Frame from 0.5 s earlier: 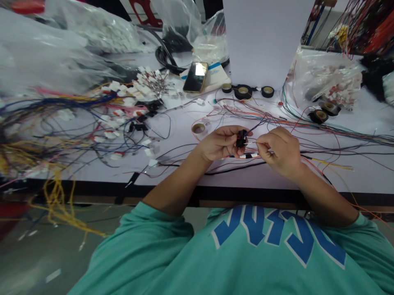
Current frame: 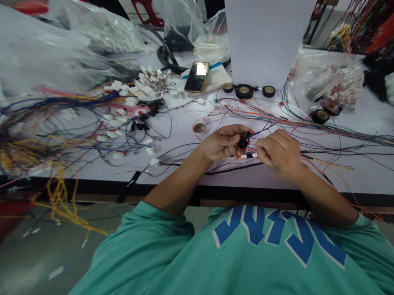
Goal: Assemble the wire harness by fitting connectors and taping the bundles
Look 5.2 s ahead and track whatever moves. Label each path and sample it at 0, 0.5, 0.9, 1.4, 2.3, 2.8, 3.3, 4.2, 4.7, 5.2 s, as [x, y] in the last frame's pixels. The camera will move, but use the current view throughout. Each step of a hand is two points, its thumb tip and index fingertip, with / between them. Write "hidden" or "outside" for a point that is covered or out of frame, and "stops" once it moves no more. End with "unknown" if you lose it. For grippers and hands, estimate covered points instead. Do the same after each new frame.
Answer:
black plastic connector: [244, 139] [246, 138] [247, 138] [249, 139] [251, 141] [251, 145] [251, 146] [245, 144] [246, 140] [248, 137]
thin red wire: [254, 147] [254, 147] [255, 145] [256, 143] [257, 140] [254, 144] [254, 145] [251, 143] [256, 137] [256, 140]
left hand: [245, 141]/[250, 134] [246, 141]/[251, 133] [249, 142]/[252, 132] [250, 142]/[253, 131] [253, 144]/[253, 143] [253, 148]/[250, 146] [256, 150]/[249, 148] [249, 150]/[247, 148] [247, 145]/[249, 136] [249, 146]/[249, 130]

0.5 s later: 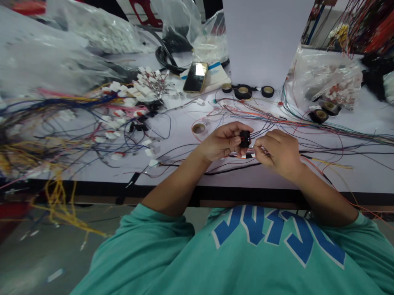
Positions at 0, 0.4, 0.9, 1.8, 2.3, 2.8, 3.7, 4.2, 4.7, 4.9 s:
black plastic connector: [244, 138] [246, 138] [247, 139] [250, 141] [250, 145] [250, 146] [244, 144] [245, 140] [247, 137] [247, 137]
thin red wire: [253, 147] [254, 145] [255, 144] [255, 140] [253, 144] [253, 145] [250, 143] [255, 137] [255, 140] [255, 141]
left hand: [245, 142]/[250, 133] [247, 142]/[251, 132] [249, 142]/[251, 131] [252, 144]/[252, 143] [252, 148]/[249, 146] [254, 151]/[248, 148] [248, 150]/[246, 149] [246, 145]/[248, 136] [248, 146]/[248, 130] [248, 147]/[248, 131]

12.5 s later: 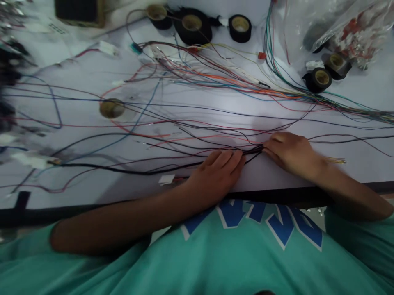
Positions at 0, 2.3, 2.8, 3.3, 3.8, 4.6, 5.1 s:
red branch wire: hidden [89, 221] hidden [142, 86] [173, 109] [60, 245] [129, 216]

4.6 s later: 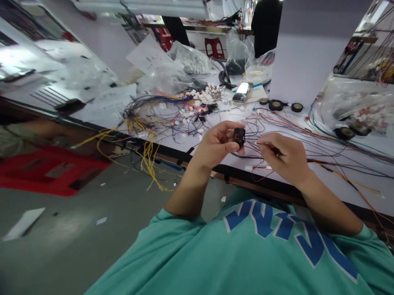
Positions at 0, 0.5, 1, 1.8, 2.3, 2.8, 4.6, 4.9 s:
black plastic connector: [239, 136] [251, 143] [254, 145] [258, 148] [246, 105] [170, 97] [182, 140] [182, 140]
black and red wire harness: [311, 162] [311, 162] [311, 162] [311, 162] [301, 161] [293, 159] [284, 155] [294, 157]
red branch wire: [256, 143] [258, 152] [258, 153] [260, 155] [248, 114] [223, 122] hidden hidden
thin dark wire with white connector: hidden hidden hidden hidden hidden hidden [199, 119] [209, 92]
left hand: [242, 148]/[243, 129] [249, 150]/[254, 136] [250, 148]/[258, 141] [253, 150]/[263, 145] [231, 89]/[239, 94] [166, 88]/[170, 93] [194, 116]/[191, 117] [203, 86]/[209, 90]
right hand: [261, 146]/[255, 150] [266, 150]/[262, 159] [262, 150]/[262, 161] [262, 155]/[261, 163] [244, 132]/[241, 132] [265, 139]/[270, 143] [278, 150]/[280, 155] [280, 145]/[279, 146]

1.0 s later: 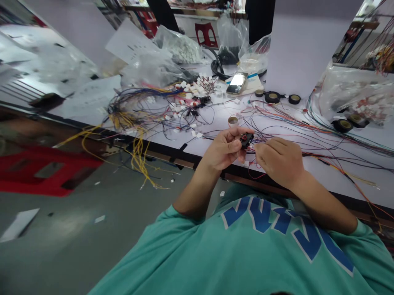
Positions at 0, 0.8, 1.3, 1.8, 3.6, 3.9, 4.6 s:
black plastic connector: [246, 141] [252, 144] [235, 94] [155, 89] [173, 136] stops
black and red wire harness: [308, 155] [308, 155] [299, 156] [290, 153] [281, 150] [291, 152] [291, 152]
red branch wire: [254, 148] [256, 151] [242, 107] [217, 116] hidden hidden hidden
thin dark wire with white connector: hidden hidden hidden hidden [191, 113] [199, 82] [245, 127]
left hand: [243, 144]/[253, 135] [248, 146]/[258, 140] [220, 77]/[230, 83] [151, 78]/[156, 85] [185, 110]/[182, 111] [192, 75]/[199, 80] [234, 112]/[237, 122]
right hand: [257, 145]/[257, 157] [257, 151]/[257, 159] [239, 126]/[236, 126] [261, 133]/[266, 137] [275, 145]/[277, 149] [277, 140]/[276, 140] [249, 127]/[252, 129]

